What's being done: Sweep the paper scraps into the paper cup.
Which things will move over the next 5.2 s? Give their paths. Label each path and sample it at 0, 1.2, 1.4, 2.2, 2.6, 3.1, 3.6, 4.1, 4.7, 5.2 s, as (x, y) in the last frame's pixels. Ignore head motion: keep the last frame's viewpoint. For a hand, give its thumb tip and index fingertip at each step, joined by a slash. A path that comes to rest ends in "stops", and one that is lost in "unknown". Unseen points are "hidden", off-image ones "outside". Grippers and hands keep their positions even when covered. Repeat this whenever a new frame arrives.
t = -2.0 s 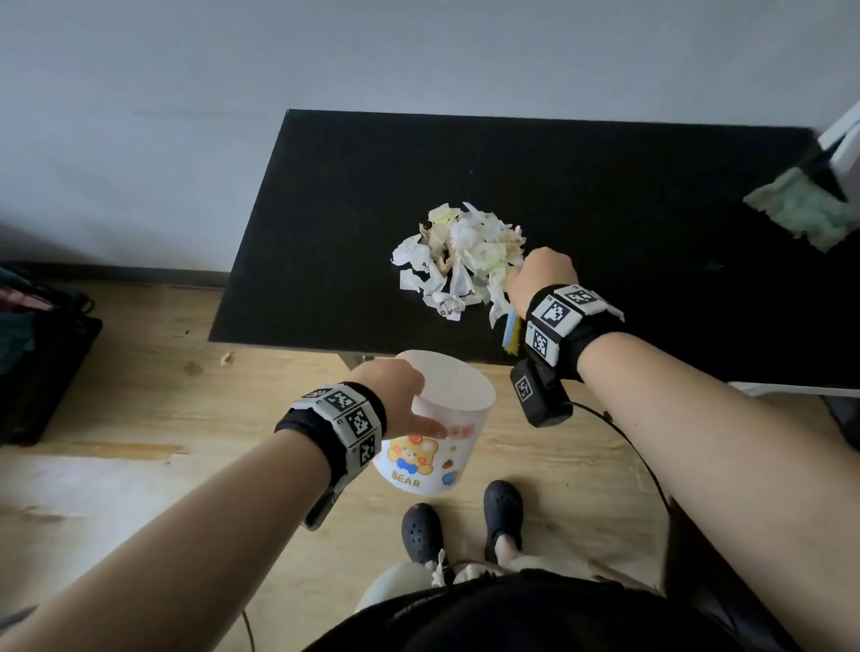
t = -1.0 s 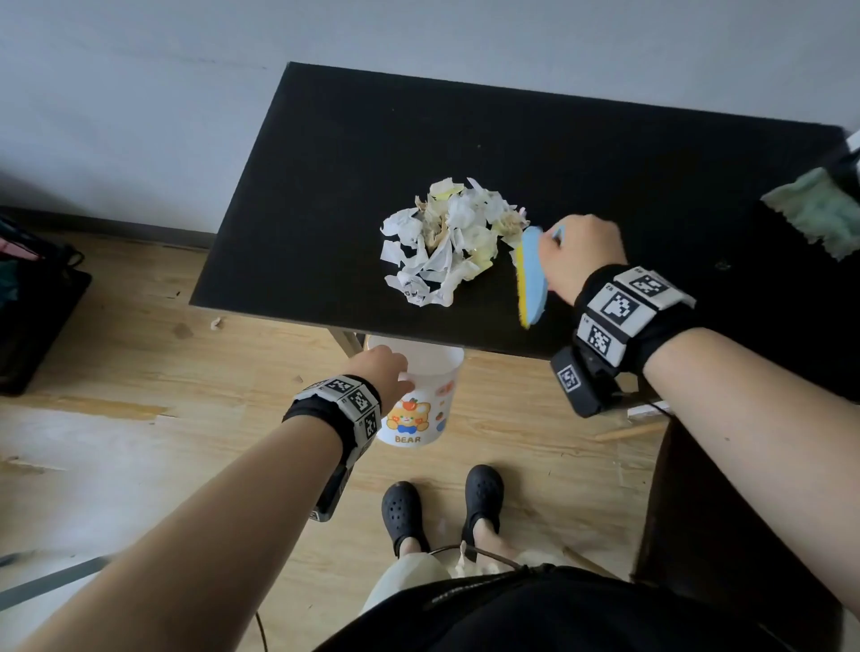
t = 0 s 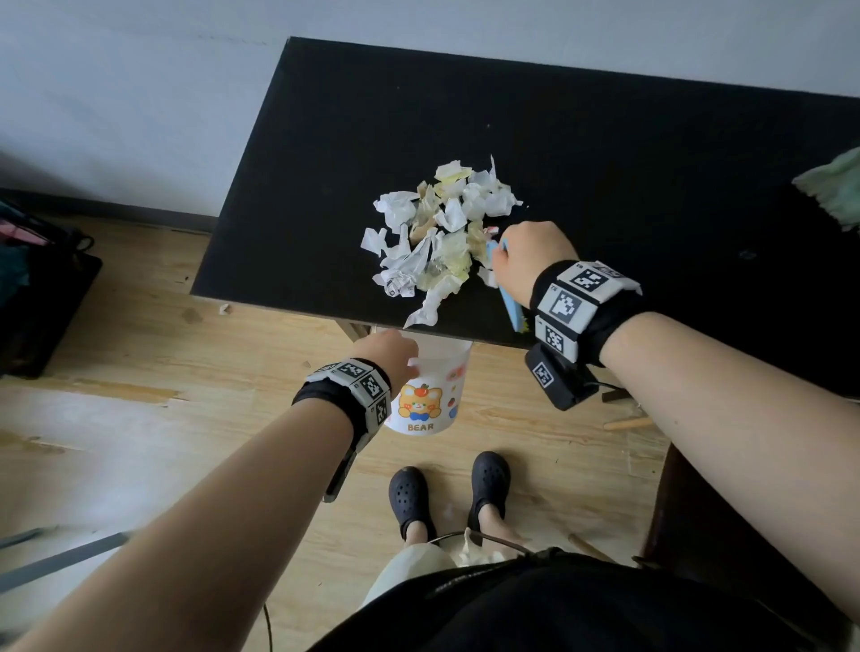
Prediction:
white paper cup with bear print: (426, 383) (388, 381) (389, 381) (374, 378) (369, 376) (373, 376) (378, 380) (375, 383) (386, 391) (398, 387)
small blue brush with yellow bristles: (508, 286) (373, 278) (380, 287) (359, 233) (339, 287) (342, 298) (372, 290) (365, 311) (407, 263) (487, 215)
pile of crumpled paper scraps: (441, 235) (412, 224) (407, 223) (404, 215) (412, 221) (416, 219) (422, 218) (422, 221) (422, 212) (444, 218)
left hand: (418, 361)/(409, 352) (376, 361)/(372, 352) (375, 363)/(370, 354) (360, 365)/(358, 354) (356, 368)/(353, 356) (362, 368)/(360, 355) (366, 374)/(364, 363) (362, 375)/(360, 362) (377, 375)/(377, 360) (389, 371)/(385, 356)
right hand: (502, 243)/(516, 265) (380, 268)/(382, 266) (381, 260)/(386, 264) (365, 231)/(368, 230) (352, 276)/(344, 268) (358, 283)/(354, 281) (384, 283)/(384, 281) (376, 301)/(376, 297) (427, 256)/(425, 250) (507, 229)/(509, 224)

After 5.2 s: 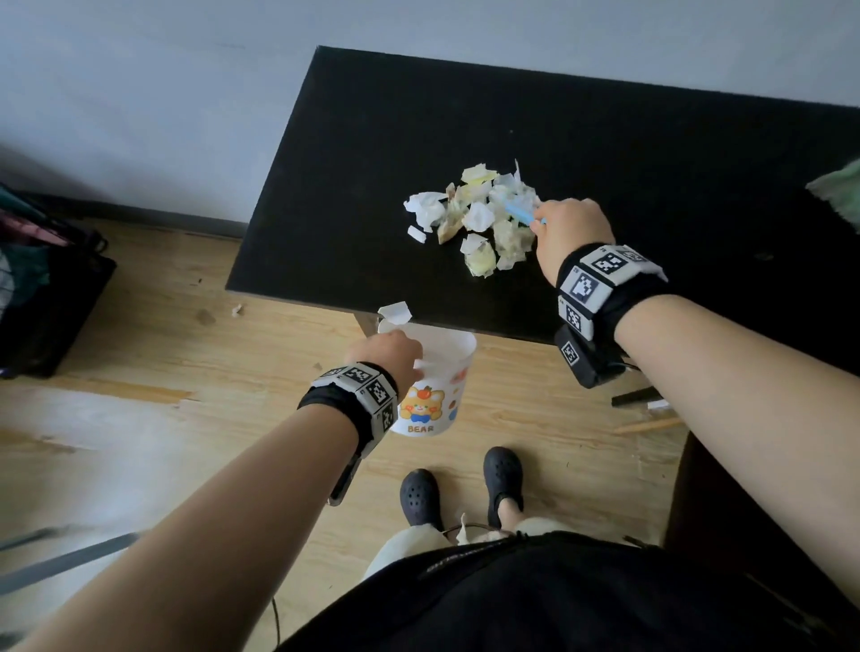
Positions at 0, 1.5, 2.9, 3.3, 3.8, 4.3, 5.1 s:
white paper cup with bear print: (430, 379) (388, 374) (408, 372) (428, 376) stops
small blue brush with yellow bristles: (520, 212) (384, 252) (437, 256) (443, 278) (414, 181) (418, 257) (405, 283)
pile of crumpled paper scraps: (478, 215) (462, 201) (466, 201) (471, 202) (438, 220) (488, 208) (498, 198)
left hand: (423, 363)/(417, 350) (377, 363)/(372, 349) (399, 360)/(391, 348) (419, 366)/(409, 355) (409, 362)/(399, 354) (414, 359)/(407, 345) (419, 364)/(408, 353)
right hand: (541, 226)/(541, 221) (391, 249)/(395, 249) (451, 246)/(449, 244) (454, 273)/(456, 269) (435, 179)/(426, 173) (432, 244)/(425, 238) (417, 270)/(412, 268)

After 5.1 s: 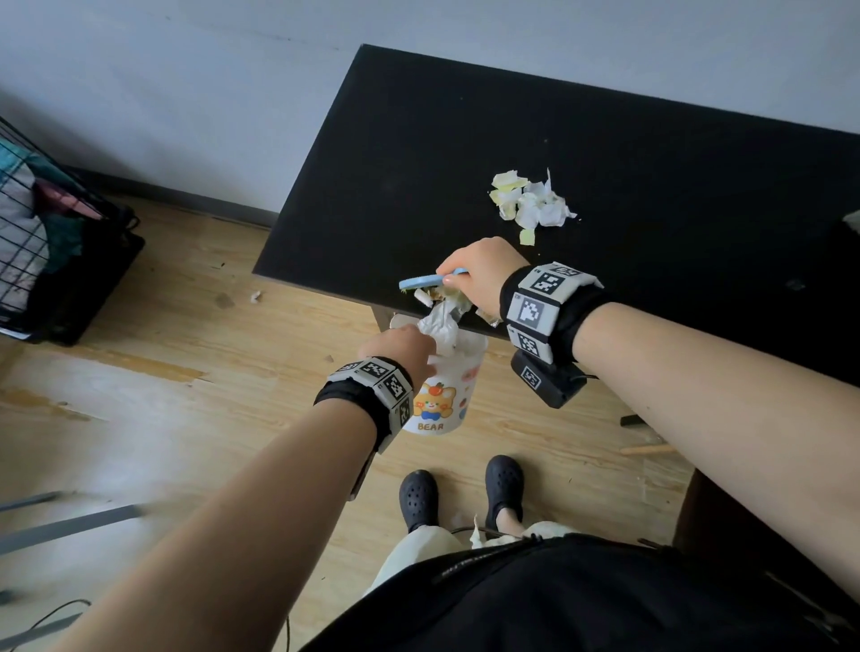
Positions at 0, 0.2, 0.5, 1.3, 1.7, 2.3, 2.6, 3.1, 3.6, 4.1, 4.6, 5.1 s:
white paper cup with bear print: (439, 376) (438, 376) (438, 378) (436, 378) (433, 373) (441, 372) (447, 374) (455, 377) (458, 376) (456, 377) (462, 371) (469, 370)
small blue brush with yellow bristles: (430, 281) (428, 293) (504, 241) (460, 270) (460, 226) (463, 285) (508, 239) (510, 248) (503, 272) (490, 311) (587, 176) (548, 188)
pile of crumpled paper scraps: (528, 206) (529, 203) (530, 200) (530, 200) (530, 200) (530, 200) (530, 200) (530, 200) (530, 200) (530, 200) (530, 200) (501, 220)
left hand: (435, 363)/(425, 351) (430, 361)/(421, 350) (432, 362)/(424, 352) (431, 365)/(423, 351) (425, 361)/(419, 349) (435, 359)/(428, 348) (438, 362)/(429, 354) (450, 365)/(440, 355) (451, 362)/(443, 354) (448, 364)/(438, 355) (457, 354)/(445, 346) (463, 353)/(450, 346)
right hand: (444, 269)/(438, 268) (440, 267)/(434, 269) (516, 229)/(520, 234) (475, 271)/(478, 268) (472, 229)/(475, 229) (472, 284)/(472, 275) (525, 240)/(522, 242) (527, 244)/(523, 243) (516, 255)/(511, 260) (497, 279)/(493, 288) (589, 197)/(596, 191) (571, 197)/(573, 188)

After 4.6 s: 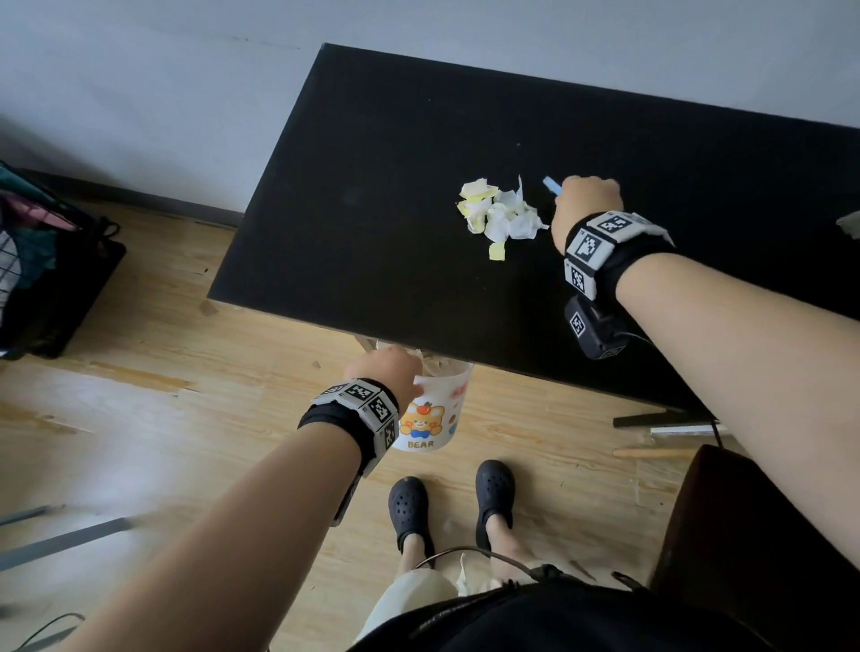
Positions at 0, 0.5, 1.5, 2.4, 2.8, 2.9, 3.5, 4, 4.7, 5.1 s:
white paper cup with bear print: (427, 399) (435, 397) (428, 396) (426, 406) (421, 408) (419, 409) (406, 403) (406, 403) (394, 405) (386, 402)
small blue brush with yellow bristles: (555, 188) (512, 204) (428, 212) (468, 290) (464, 312) (453, 327) (450, 247) (456, 310) (428, 350) (398, 333)
pile of crumpled paper scraps: (500, 214) (466, 236) (431, 251) (435, 300) (427, 303) (419, 307) (406, 310) (395, 323) (368, 333) (373, 330)
left hand: (420, 381)/(411, 371) (428, 381)/(416, 371) (421, 381)/(410, 369) (418, 392)/(412, 377) (411, 398)/(405, 384) (408, 398)/(402, 385) (396, 392)/(391, 381) (397, 391)/(392, 380) (382, 396)/(378, 385) (374, 392)/(370, 383)
right hand: (558, 211)/(566, 204) (536, 213)/(540, 202) (447, 223)/(445, 221) (493, 286)/(489, 282) (481, 309)/(484, 322) (466, 312)/(470, 323) (460, 262)/(466, 254) (470, 296)/(471, 300) (436, 306)/(438, 315) (411, 334)/(417, 334)

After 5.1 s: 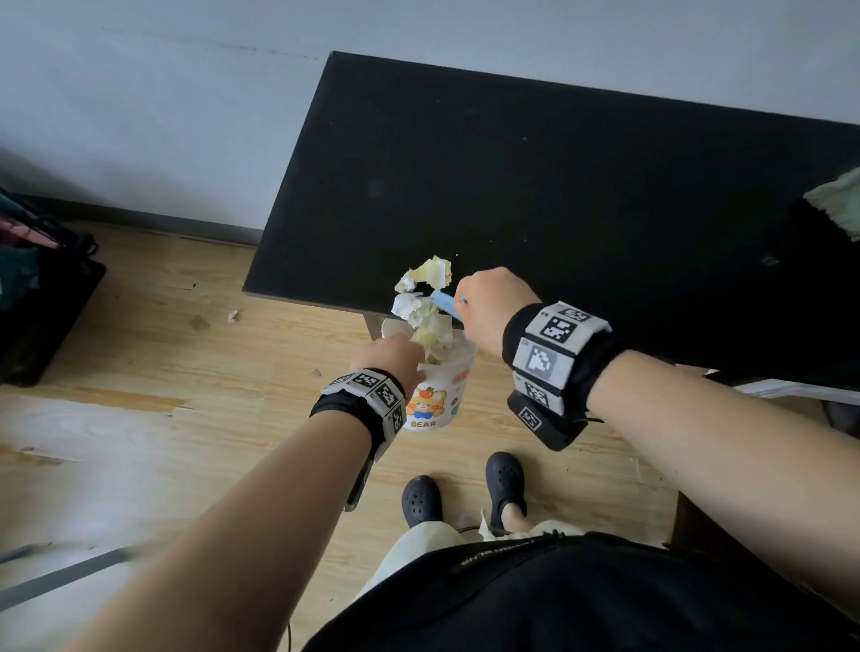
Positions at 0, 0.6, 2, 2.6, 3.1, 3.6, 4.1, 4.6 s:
white paper cup with bear print: (433, 376) (419, 371) (432, 377) (469, 375) (474, 380) (487, 389) (527, 393) (531, 382)
small blue brush with yellow bristles: (449, 304) (439, 235) (447, 303) (490, 316) (487, 320) (513, 321) (571, 328) (588, 283)
pile of crumpled paper scraps: (422, 305) (413, 292) (436, 347) (476, 349) (483, 355) (498, 365) (535, 366) (534, 360)
left hand: (422, 367)/(414, 361) (408, 361)/(401, 355) (422, 368)/(417, 358) (461, 368)/(455, 359) (467, 374)/(458, 368) (480, 386)/(472, 375) (521, 387)/(510, 378) (523, 375)/(510, 372)
right hand: (464, 303)/(466, 305) (450, 247)/(457, 249) (464, 286)/(456, 282) (507, 314)/(498, 307) (506, 321)/(494, 311) (540, 311)/(527, 302) (597, 320)/(581, 313) (599, 297)/(586, 292)

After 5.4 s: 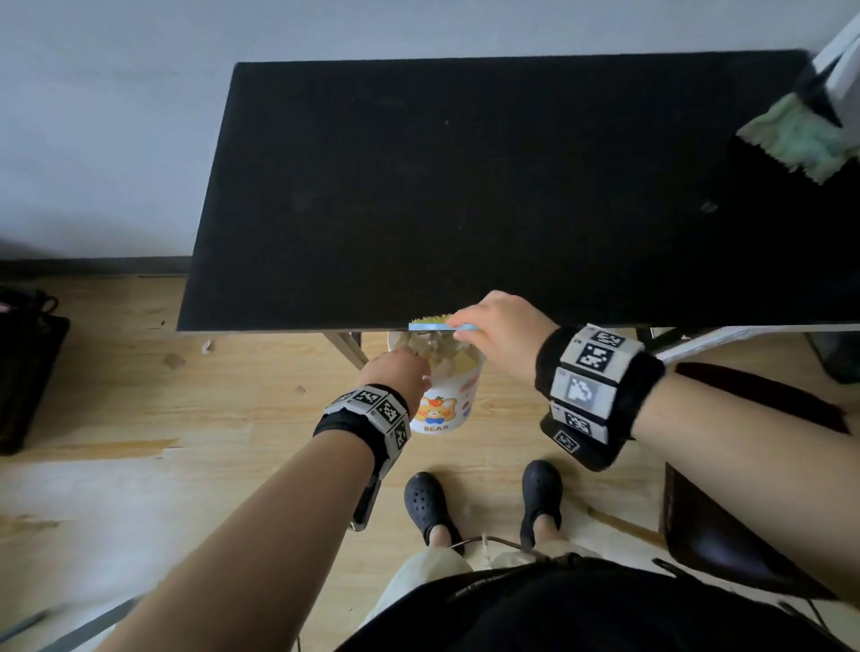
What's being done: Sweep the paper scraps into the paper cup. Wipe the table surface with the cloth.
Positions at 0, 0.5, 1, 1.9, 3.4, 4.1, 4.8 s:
white paper cup with bear print: (438, 379) (443, 387) (498, 406) (682, 239) (737, 34) stops
small blue brush with yellow bristles: (438, 325) (461, 322) (545, 353) outside (810, 41) (810, 48) (808, 59)
pile of crumpled paper scraps: (442, 351) (450, 359) (505, 380) (707, 189) (750, 7) (751, 12) (751, 17)
green cloth: (800, 138) (800, 138) (800, 138) (800, 138) (800, 138) (800, 138) (824, 129)
left hand: (426, 373)/(422, 371) (430, 388)/(425, 384) (497, 417)/(486, 409) (731, 231)/(708, 207) (766, 3)/(744, 15) (770, 13)/(747, 28) (718, 158)/(704, 119)
right hand: (456, 328)/(446, 316) (475, 327)/(468, 316) (572, 345)/(554, 338) outside (843, 49)/(815, 49) (794, 85)/(805, 74) (803, 146)/(801, 120)

